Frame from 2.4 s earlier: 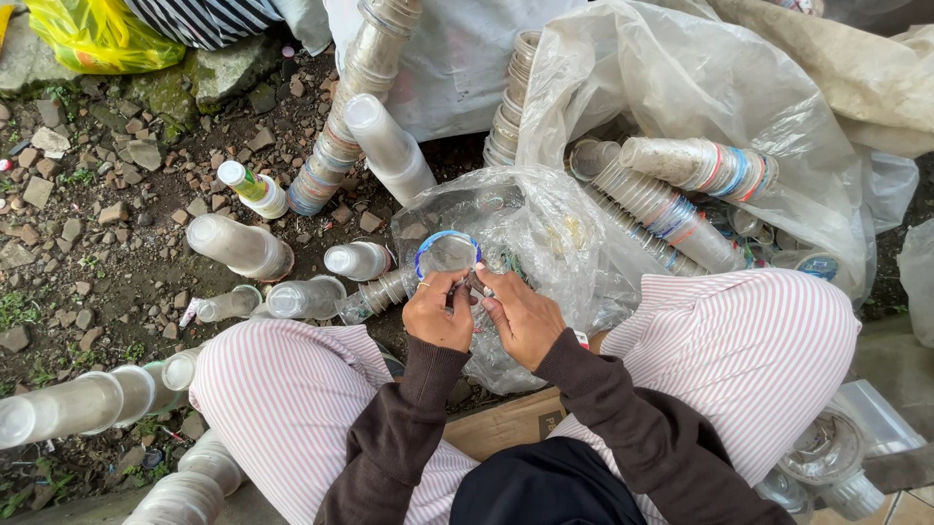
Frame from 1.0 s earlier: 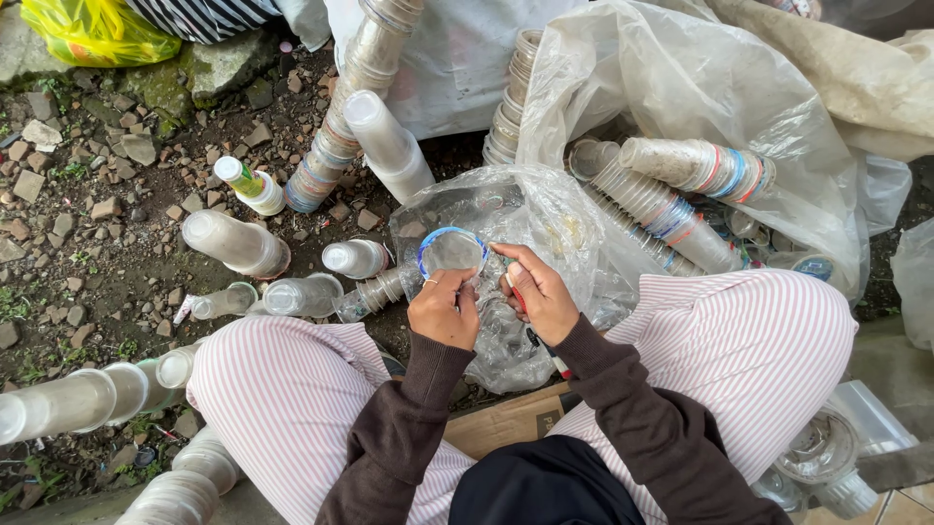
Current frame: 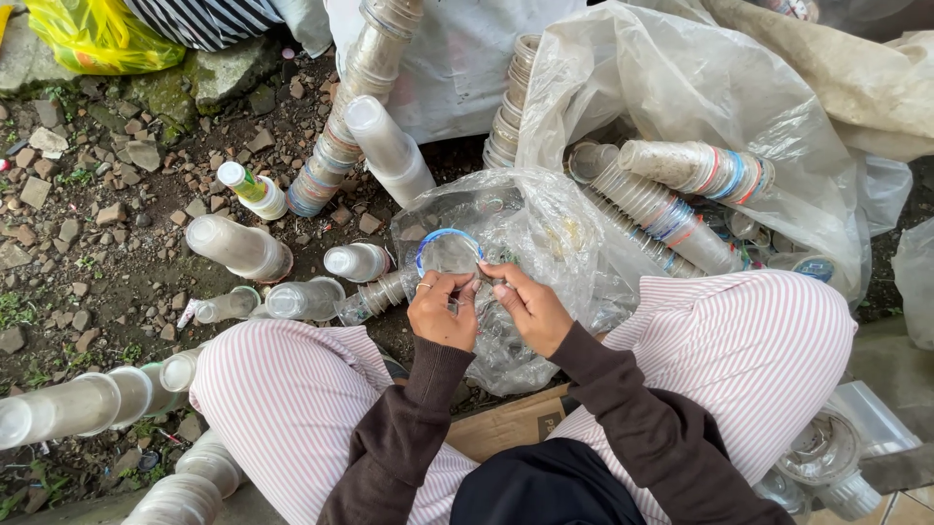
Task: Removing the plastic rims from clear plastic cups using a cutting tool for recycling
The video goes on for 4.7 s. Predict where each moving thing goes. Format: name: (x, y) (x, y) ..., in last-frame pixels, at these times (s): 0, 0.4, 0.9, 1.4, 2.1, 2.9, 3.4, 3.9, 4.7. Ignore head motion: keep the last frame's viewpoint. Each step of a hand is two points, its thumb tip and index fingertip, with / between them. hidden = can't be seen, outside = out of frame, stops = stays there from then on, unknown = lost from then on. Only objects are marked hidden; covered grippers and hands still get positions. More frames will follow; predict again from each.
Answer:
red and black utility knife: (504, 293) (503, 296) (500, 296) (521, 322) (501, 298) (523, 321) (519, 314) (502, 296) (510, 301)
right hand: (496, 287)/(482, 274) (505, 281)/(486, 253) (489, 297)/(477, 272) (506, 277)/(486, 262) (488, 300)/(477, 261) (514, 273)/(492, 253) (510, 278)/(492, 248) (494, 303)/(484, 256) (504, 292)/(489, 252)

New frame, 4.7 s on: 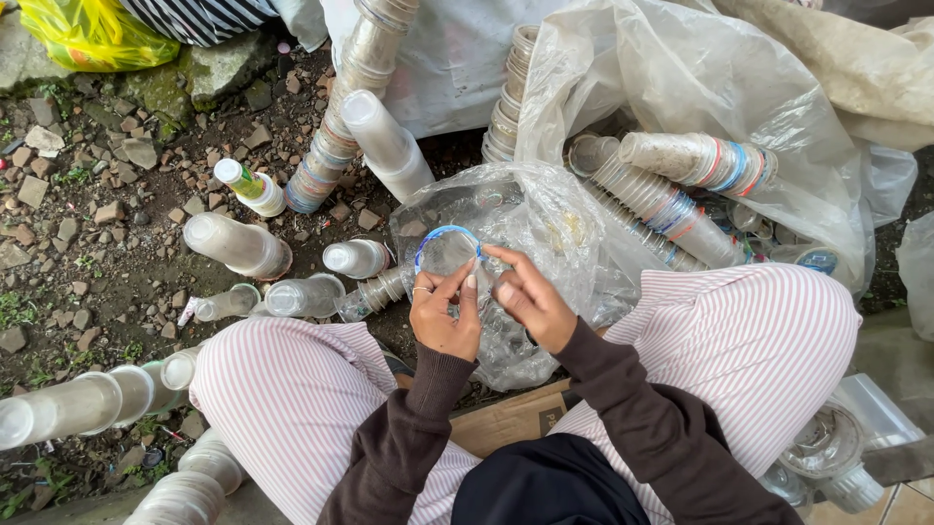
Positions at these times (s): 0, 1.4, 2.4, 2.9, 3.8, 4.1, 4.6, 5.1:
red and black utility knife: (508, 298) (515, 310) (503, 293) (500, 297) (523, 311) (524, 310) (530, 301) (504, 300)
right hand: (502, 289)/(487, 248) (508, 270)/(487, 258) (494, 284)/(479, 266) (498, 289)/(479, 263) (513, 267)/(491, 252) (513, 267)/(491, 248) (524, 256)/(505, 233) (499, 296)/(483, 258)

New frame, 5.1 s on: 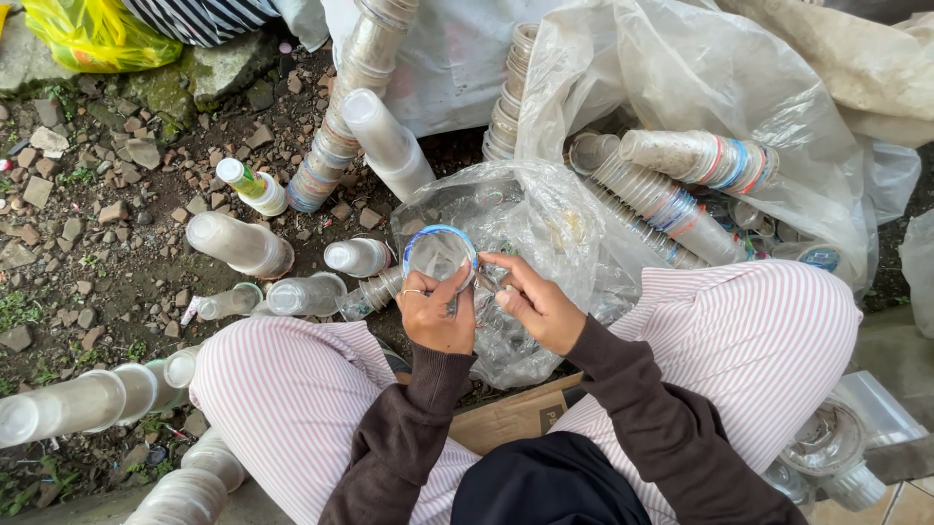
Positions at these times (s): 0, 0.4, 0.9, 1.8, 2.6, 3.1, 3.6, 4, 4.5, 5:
clear plastic cup with blue rim: (441, 257) (442, 258) (442, 258) (444, 259) (450, 259) (452, 258) (444, 257) (449, 259) (454, 259) (461, 257)
red and black utility knife: (506, 298) (505, 294) (517, 310) (506, 297) (511, 297) (531, 314) (508, 297) (515, 304) (530, 309) (528, 305)
left hand: (466, 272)/(471, 269) (463, 272)/(473, 273) (469, 270)/(474, 271) (470, 271)/(474, 277) (478, 272)/(481, 281) (480, 272)/(482, 277) (466, 272)/(475, 277) (478, 273)/(480, 279) (486, 273)/(485, 278) (484, 278)/(484, 283)
right hand: (501, 293)/(485, 256) (495, 296)/(477, 270) (503, 277)/(481, 260) (494, 298)/(477, 263) (504, 279)/(490, 272) (517, 268)/(497, 259) (499, 289)/(478, 257) (509, 274)/(491, 265) (515, 264)/(498, 254) (517, 262)/(500, 250)

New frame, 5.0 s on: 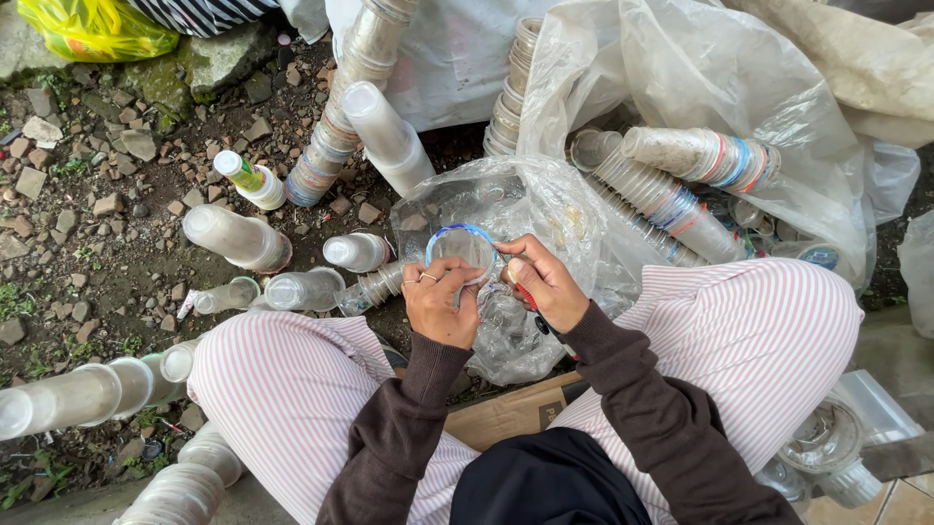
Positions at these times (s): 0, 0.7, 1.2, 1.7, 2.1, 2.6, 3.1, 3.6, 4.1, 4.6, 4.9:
clear plastic cup with blue rim: (461, 252) (448, 253) (469, 263) (479, 272) (480, 276) (478, 275) (472, 272) (469, 261) (469, 262) (465, 259) (454, 256)
red and black utility knife: (528, 300) (506, 290) (518, 312) (511, 289) (507, 286) (506, 288) (506, 285) (532, 307) (529, 301) (537, 294) (516, 285)
left hand: (484, 274)/(484, 279) (464, 273)/(476, 279) (484, 282)/(478, 272) (490, 289)/(490, 285) (489, 291)/(490, 287) (476, 291)/(481, 284) (477, 289)/(481, 286) (490, 277)/(488, 280) (488, 276)/(486, 282) (476, 275)/(482, 279) (464, 274)/(475, 272)
right hand: (517, 257)/(500, 246) (493, 290)/(479, 263) (510, 274)/(497, 273) (511, 293)/(503, 281) (500, 290)/(497, 275) (502, 296)/(493, 273) (504, 287)/(493, 277) (514, 265)/(501, 262) (513, 258)/(500, 255) (521, 252)/(507, 246) (507, 287)/(493, 254)

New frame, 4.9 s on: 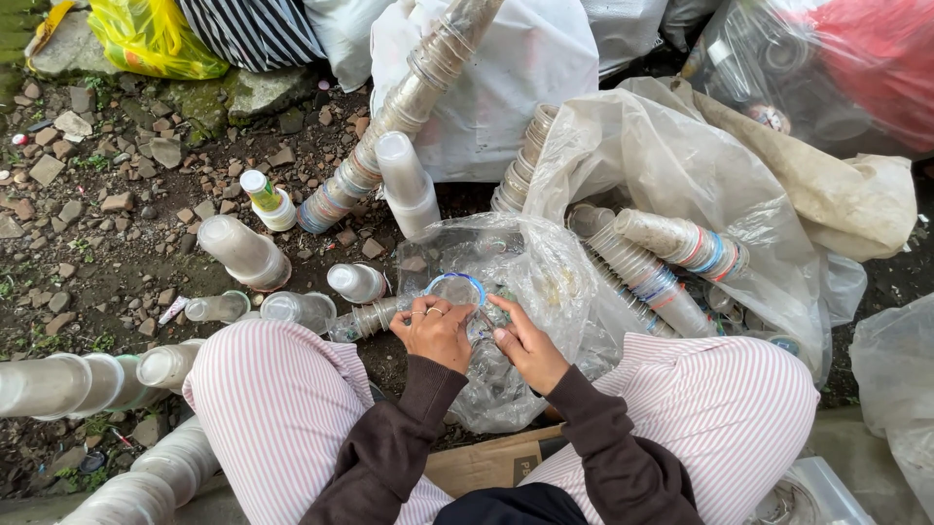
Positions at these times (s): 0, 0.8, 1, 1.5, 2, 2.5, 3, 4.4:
clear plastic cup with blue rim: (454, 295) (462, 298) (470, 292) (487, 307) (483, 317) (465, 304) (454, 298) (454, 302)
red and black utility knife: (508, 331) (514, 325) (528, 358) (533, 360) (524, 333) (524, 365) (497, 334) (491, 337)
left hand: (460, 313)/(472, 313) (459, 324)/(482, 320) (469, 313)/(477, 320) (480, 315)/(437, 302) (462, 325)/(448, 289) (482, 320)/(475, 324) (473, 316)/(467, 323) (476, 319)/(466, 329)
right hand: (500, 331)/(490, 299) (507, 311)/(491, 299) (518, 299)/(504, 308) (506, 323)/(507, 324) (504, 318)/(517, 316) (500, 310)/(506, 313) (489, 342)/(487, 303) (483, 339)/(480, 324)

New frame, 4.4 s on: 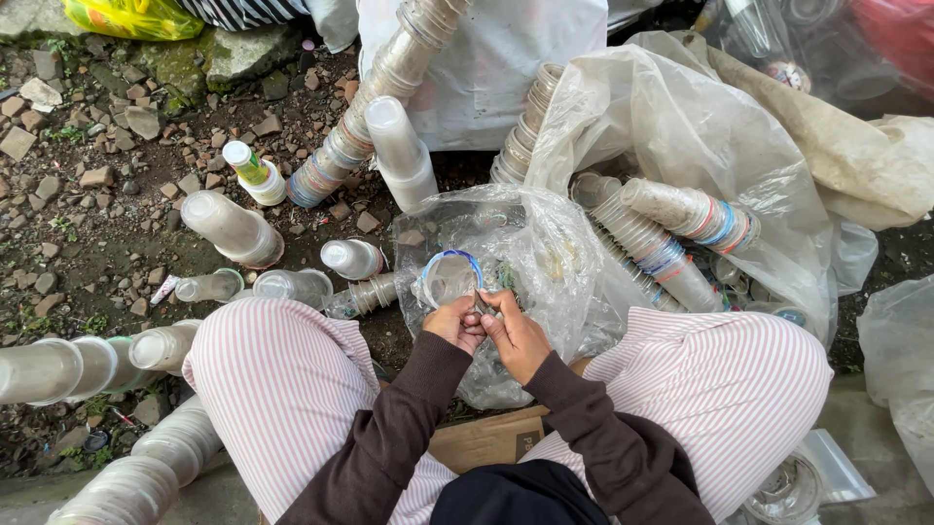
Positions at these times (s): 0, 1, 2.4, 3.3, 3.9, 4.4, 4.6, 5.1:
clear plastic cup with blue rim: (452, 279) (454, 275) (450, 277) (459, 283) (464, 283) (483, 288) (488, 284) (491, 281)
red and black utility knife: (492, 315) (495, 317) (494, 314) (501, 309) (538, 334) stops
left hand: (476, 296)/(466, 306) (475, 290)/(465, 302) (474, 297)/(464, 304) (483, 298)/(472, 309) (487, 290)/(484, 307) (498, 296)/(501, 316) (490, 281)/(509, 316) (510, 306)/(507, 298)
right hand: (483, 317)/(480, 301) (492, 317)/(489, 278) (487, 316)/(483, 289) (494, 307)/(490, 287) (519, 282)/(509, 290) (512, 284)/(518, 295) (517, 282)/(524, 292) (519, 279)/(525, 285)

